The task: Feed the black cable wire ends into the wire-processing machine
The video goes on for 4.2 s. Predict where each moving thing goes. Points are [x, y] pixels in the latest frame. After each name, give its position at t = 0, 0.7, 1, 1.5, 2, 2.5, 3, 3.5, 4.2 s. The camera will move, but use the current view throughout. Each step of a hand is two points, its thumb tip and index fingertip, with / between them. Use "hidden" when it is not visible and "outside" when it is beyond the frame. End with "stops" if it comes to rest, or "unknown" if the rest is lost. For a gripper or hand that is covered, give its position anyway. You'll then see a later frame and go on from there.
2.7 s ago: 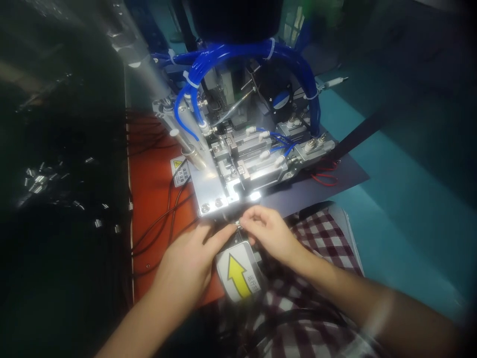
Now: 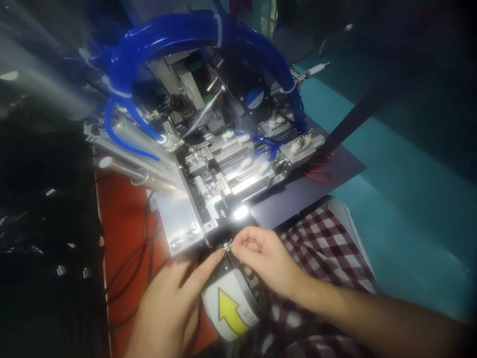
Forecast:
right hand: [231, 250]/[235, 253] [233, 249]/[235, 254] [233, 242]/[233, 249] [232, 243]/[234, 252] [232, 250]/[237, 251] [232, 249]/[236, 251] [233, 250]/[236, 249] [236, 250]/[240, 251] [228, 238]/[234, 247]

